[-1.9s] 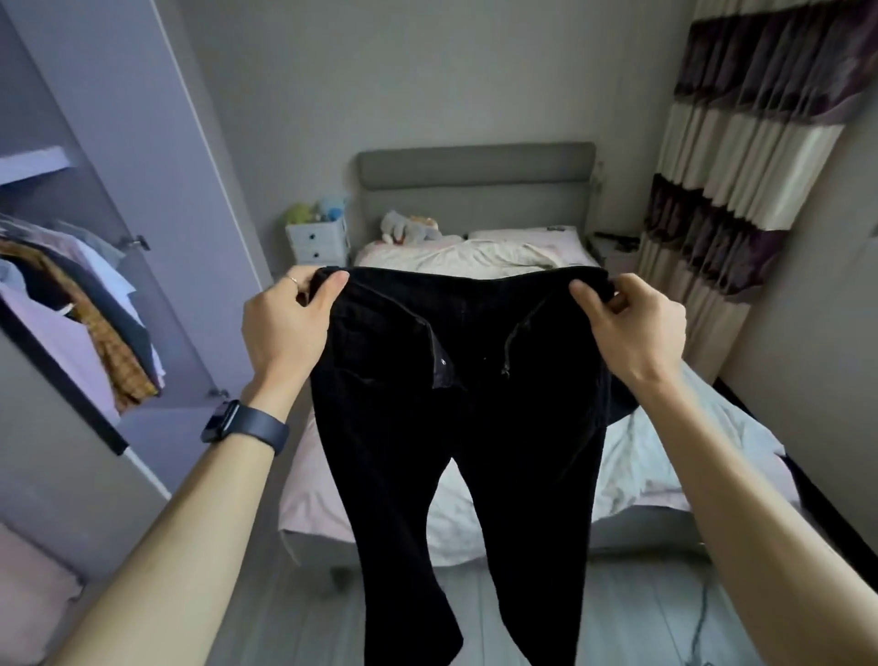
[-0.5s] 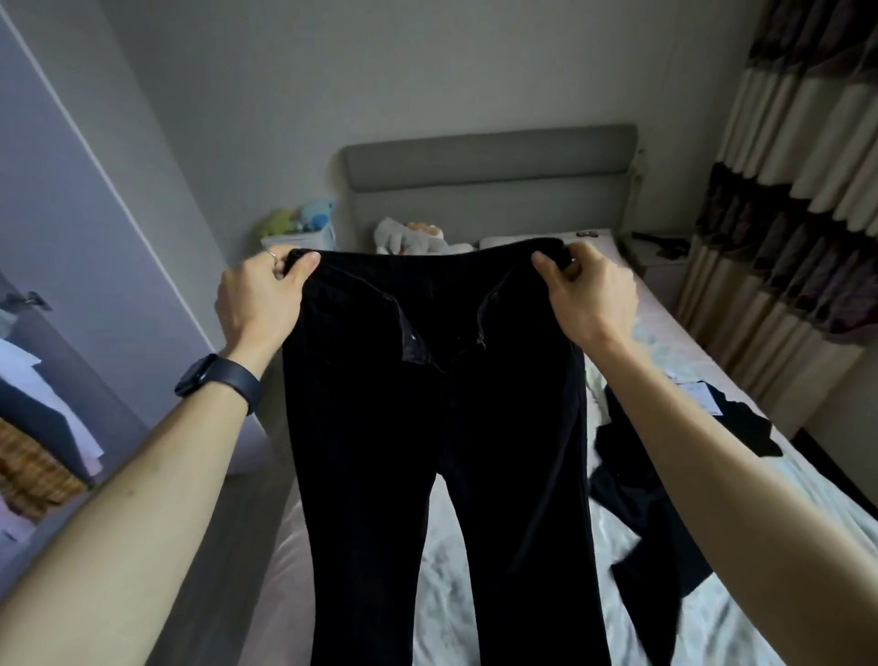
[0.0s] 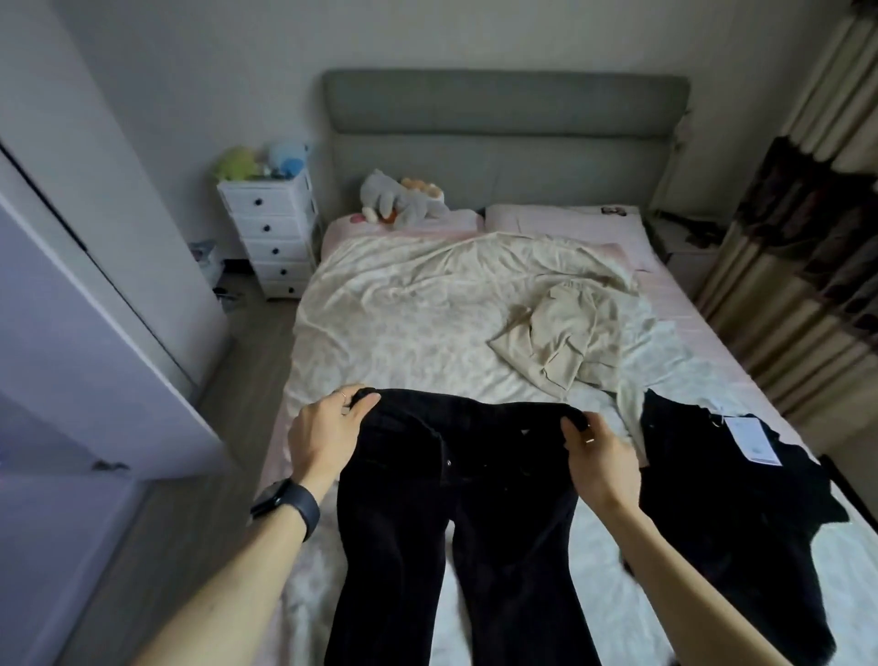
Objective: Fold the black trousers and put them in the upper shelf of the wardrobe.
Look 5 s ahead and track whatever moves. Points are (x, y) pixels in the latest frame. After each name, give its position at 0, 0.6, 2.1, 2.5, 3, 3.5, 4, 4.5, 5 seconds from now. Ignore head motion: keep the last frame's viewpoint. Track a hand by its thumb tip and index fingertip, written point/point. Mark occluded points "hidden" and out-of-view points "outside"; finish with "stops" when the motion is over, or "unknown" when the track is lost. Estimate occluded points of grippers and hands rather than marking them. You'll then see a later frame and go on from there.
black trousers: (456, 511) (450, 482) (480, 549) (478, 556) (465, 549) (477, 567) (464, 582) (398, 619) (377, 610)
left hand: (373, 390)/(364, 387) (406, 371)/(394, 352) outside outside outside outside outside outside outside
right hand: (567, 419)/(574, 429) (489, 381)/(505, 357) outside outside (565, 608)/(570, 602) (567, 627)/(567, 619) (500, 604)/(504, 609) (367, 592)/(377, 602) (327, 638)/(337, 609)

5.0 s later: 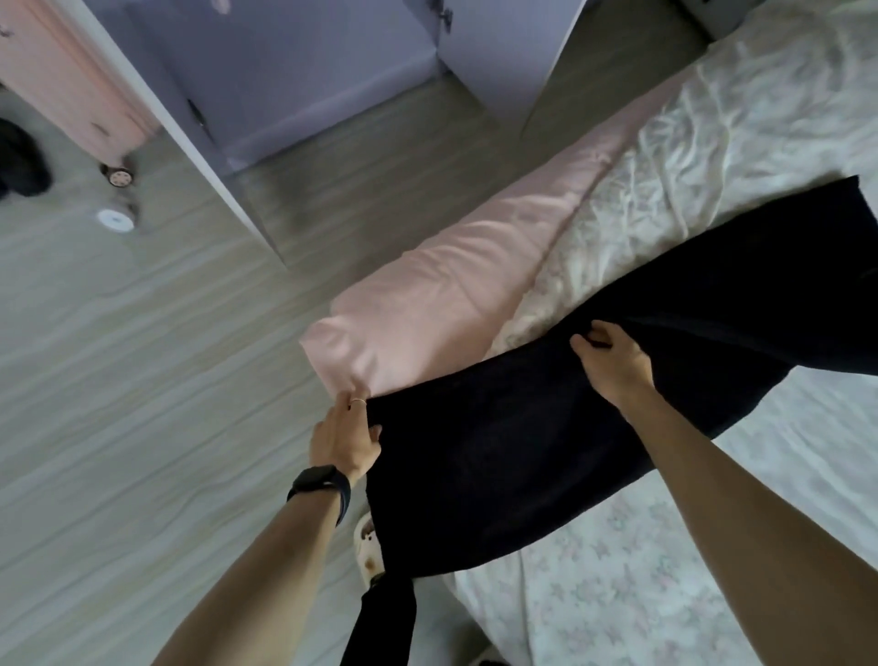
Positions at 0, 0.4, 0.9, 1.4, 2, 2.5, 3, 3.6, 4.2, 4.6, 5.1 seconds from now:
black trousers: (645, 371) (618, 388) (637, 370) (677, 366) (740, 339) (685, 315) (720, 304) (694, 322) (668, 346) (682, 346) (679, 348)
left hand: (375, 426)/(366, 400) (336, 428)/(329, 431) (474, 398)/(472, 368) (702, 350)/(716, 309) (779, 270)/(770, 268) (787, 209)/(755, 188) (844, 197)/(846, 193) (742, 255)/(751, 217) (705, 263)/(715, 245) (587, 315)/(593, 281) (492, 384)/(482, 353)
right hand: (575, 335)/(589, 324) (512, 403)/(546, 366) (532, 404)/(556, 378) (807, 376)/(805, 395) outside (860, 286)/(846, 305) outside (800, 362)/(773, 373) (802, 390)/(795, 399) (650, 457)/(690, 459) (536, 504)/(575, 509)

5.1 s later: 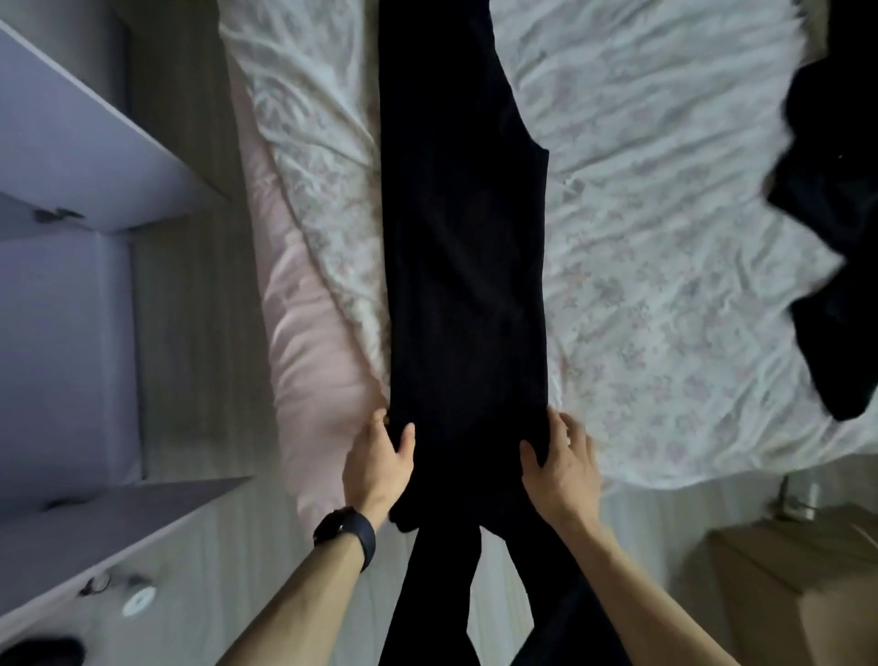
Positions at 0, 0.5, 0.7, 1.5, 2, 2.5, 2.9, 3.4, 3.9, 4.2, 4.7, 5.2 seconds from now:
black trousers: (464, 240) (464, 279) (466, 294) (465, 411) (514, 552) outside outside (493, 378) (470, 282) (470, 248) (462, 244) (459, 240)
left hand: (411, 427)/(384, 412) (420, 534)/(414, 537) (411, 520)/(399, 522) (379, 662)/(381, 658) outside outside outside (378, 373)/(375, 356) (334, 168)/(336, 131) (341, 96)/(333, 74) (353, 107)/(332, 91) (396, 195)/(371, 155)
right hand: (524, 444)/(546, 409) (516, 522)/(521, 505) (525, 532)/(529, 519) outside outside outside outside (662, 347)/(657, 326) (556, 128)/(562, 128) (508, 41)/(517, 44) (489, 60)/(506, 64) (517, 169)/(532, 130)

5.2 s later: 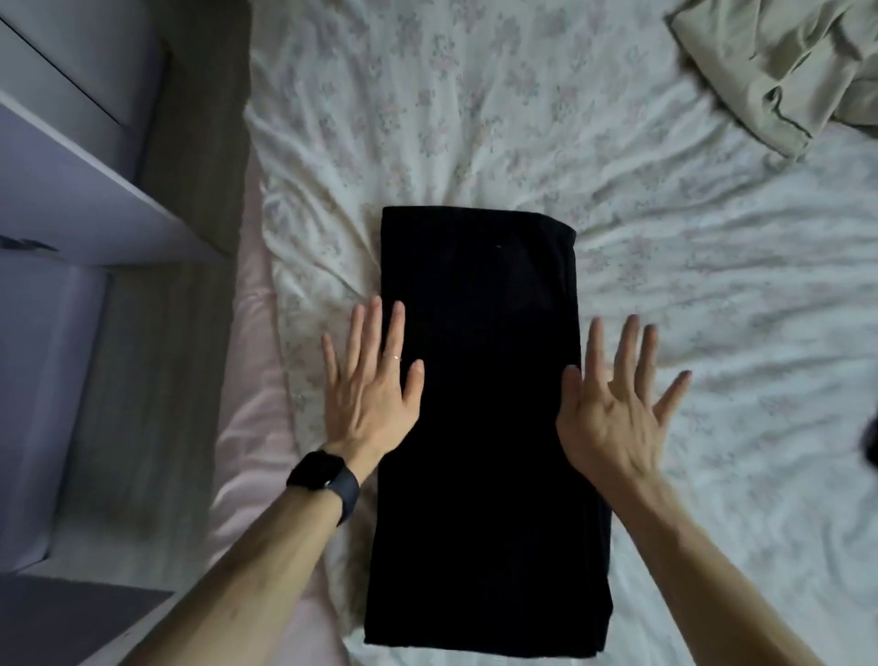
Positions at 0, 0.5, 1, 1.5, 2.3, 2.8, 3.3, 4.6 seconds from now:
black trousers: (484, 426) (489, 417) (489, 417) (487, 435) outside outside outside (488, 615)
left hand: (416, 360)/(395, 306) (441, 567)/(433, 502) (432, 663)/(452, 592) (406, 665)/(439, 610) outside outside outside/(405, 619) (485, 615)/(470, 548)
right hand: (576, 369)/(602, 322) (530, 581)/(554, 518) (540, 659)/(539, 583) outside/(541, 615) outside outside (613, 653)/(609, 636) (518, 624)/(543, 546)

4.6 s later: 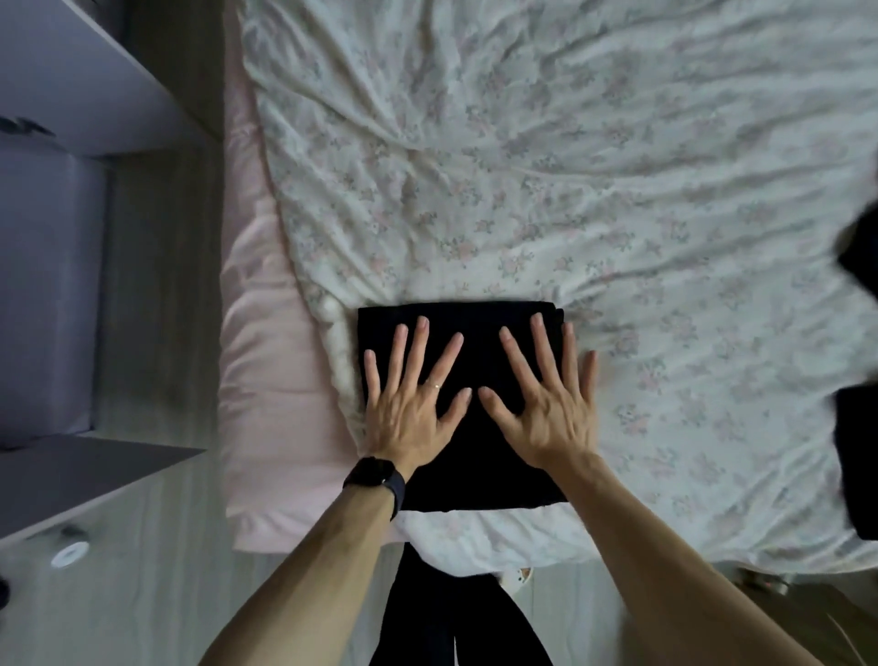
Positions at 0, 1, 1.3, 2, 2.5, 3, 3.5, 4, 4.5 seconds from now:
black trousers: (466, 405) (466, 405) (466, 405) (466, 414) (470, 416) (474, 415) (472, 339) hidden hidden
left hand: (460, 389)/(448, 337) (443, 395)/(442, 349) (434, 399)/(416, 354) (401, 402)/(355, 342) (393, 419)/(378, 364) (387, 414)/(376, 368) (328, 343)/(305, 257) unknown
right hand: (487, 389)/(511, 332) (464, 389)/(492, 337) (487, 390)/(536, 345) (518, 412)/(559, 338) (546, 419)/(548, 369) (546, 411)/(542, 373) (608, 375)/(606, 301) unknown

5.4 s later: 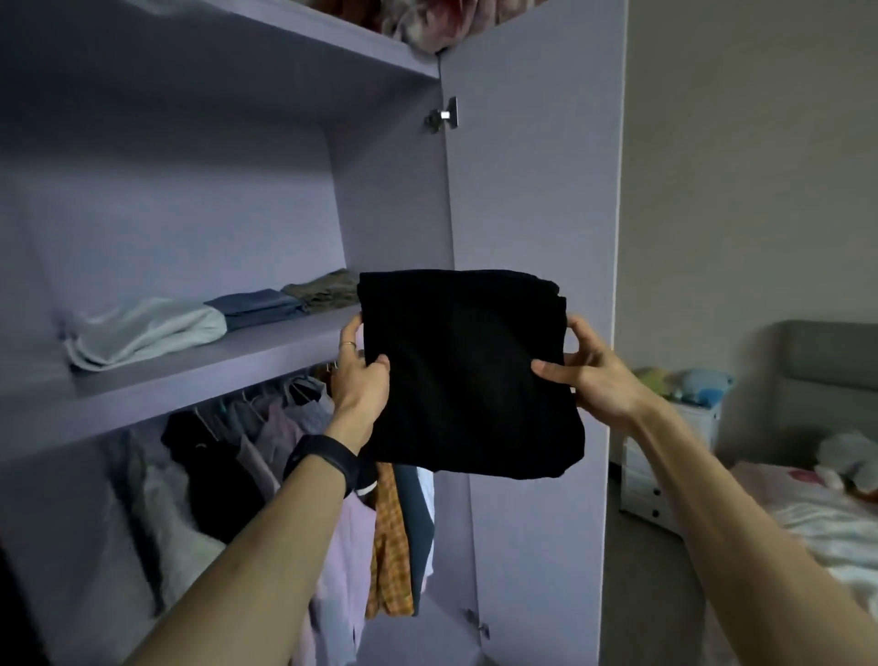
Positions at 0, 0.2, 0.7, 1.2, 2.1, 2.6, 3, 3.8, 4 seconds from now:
black trousers: (469, 373) (443, 324) (388, 254) (328, 207) (254, 286) stops
left hand: (380, 360)/(368, 309) (370, 318)/(361, 279) (315, 256)/(305, 218) (257, 204)/(248, 166) (203, 286)/(190, 283) (241, 269)/(225, 258) (237, 283)/(220, 275) (252, 290)/(237, 283) (255, 296)/(240, 288)
right hand: (532, 365)/(538, 322) (490, 320)/(493, 286) (417, 259)/(415, 229) (351, 210)/(353, 183) (276, 281)/(280, 280) (244, 266)/(240, 255) (240, 281)/(242, 275) (267, 288)/(261, 280) (270, 292)/(267, 284)

